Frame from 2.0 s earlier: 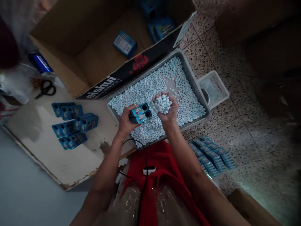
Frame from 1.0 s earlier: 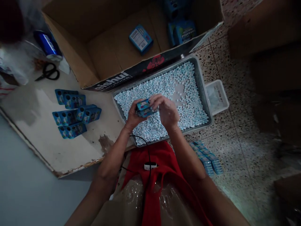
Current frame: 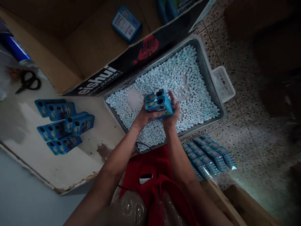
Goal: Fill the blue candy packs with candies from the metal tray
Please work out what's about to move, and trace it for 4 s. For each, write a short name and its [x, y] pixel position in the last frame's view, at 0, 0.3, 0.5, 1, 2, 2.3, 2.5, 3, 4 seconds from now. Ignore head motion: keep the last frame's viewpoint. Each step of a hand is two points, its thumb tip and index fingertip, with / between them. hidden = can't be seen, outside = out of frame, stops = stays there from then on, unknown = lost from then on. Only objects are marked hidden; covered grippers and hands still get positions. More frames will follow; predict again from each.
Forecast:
pair of blue candy packs: [159, 104] [158, 112] [146, 109] [146, 109] [145, 95] [155, 110] [146, 112] [138, 115] [131, 122]
left hand: [161, 116]/[160, 99] [165, 129]/[162, 102] [151, 122]/[147, 105] [151, 120]/[142, 103] [150, 106]/[143, 89] [159, 125]/[155, 102] [149, 128]/[142, 108] [140, 128]/[131, 113] [130, 142]/[112, 127]

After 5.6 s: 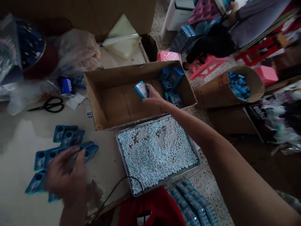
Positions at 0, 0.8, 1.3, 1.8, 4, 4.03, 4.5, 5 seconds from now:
blue candy pack: [142, 90] [122, 115] [130, 135] [149, 137] [133, 170] [133, 166] [151, 158] [161, 162]
blue candy pack: [175, 99] [175, 99] [183, 104] [172, 137] [131, 160] [132, 156] [150, 153] [153, 150]
right hand: [140, 103]/[142, 87] [173, 81]/[174, 77] [192, 105]/[190, 96] [184, 145]/[182, 130] [171, 161]/[169, 162] [176, 159]/[174, 159] [167, 155]/[167, 147] unknown

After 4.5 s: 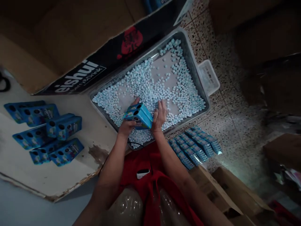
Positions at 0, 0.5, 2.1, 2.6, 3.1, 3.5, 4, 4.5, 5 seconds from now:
blue candy pack: [137, 119] [142, 122] hidden [135, 114] [135, 118] [135, 121] [133, 123] [119, 118] [114, 116]
blue candy pack: [141, 112] [137, 109] hidden [134, 107] [134, 110] [134, 112] [132, 112] [115, 110] [110, 109]
left hand: [136, 120]/[136, 111] [149, 130]/[144, 103] unknown

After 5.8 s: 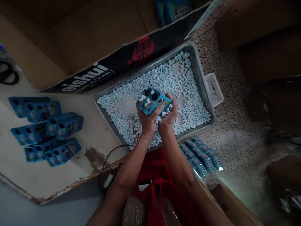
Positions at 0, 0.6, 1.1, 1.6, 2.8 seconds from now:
blue candy pack: [151, 105] [136, 123] [137, 122] [137, 122] [118, 132]
blue candy pack: [156, 97] [133, 114] [135, 114] [134, 114] [114, 123]
left hand: [158, 106]/[144, 98] [141, 127]/[131, 109] [142, 124]/[132, 107] [139, 129]/[130, 108] [126, 133]/[114, 119]

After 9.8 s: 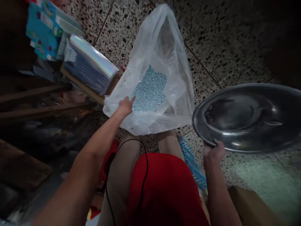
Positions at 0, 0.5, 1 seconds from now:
red metal bowl: [249, 118] [142, 93] [153, 82]
large plastic bag of candies: [150, 85] [136, 101] [148, 96]
left hand: [133, 111]/[134, 100] [110, 121]/[108, 115] [135, 78]/[140, 70]
right hand: [212, 139]/[216, 137] [154, 109]/[162, 98] [164, 99]/[170, 86]

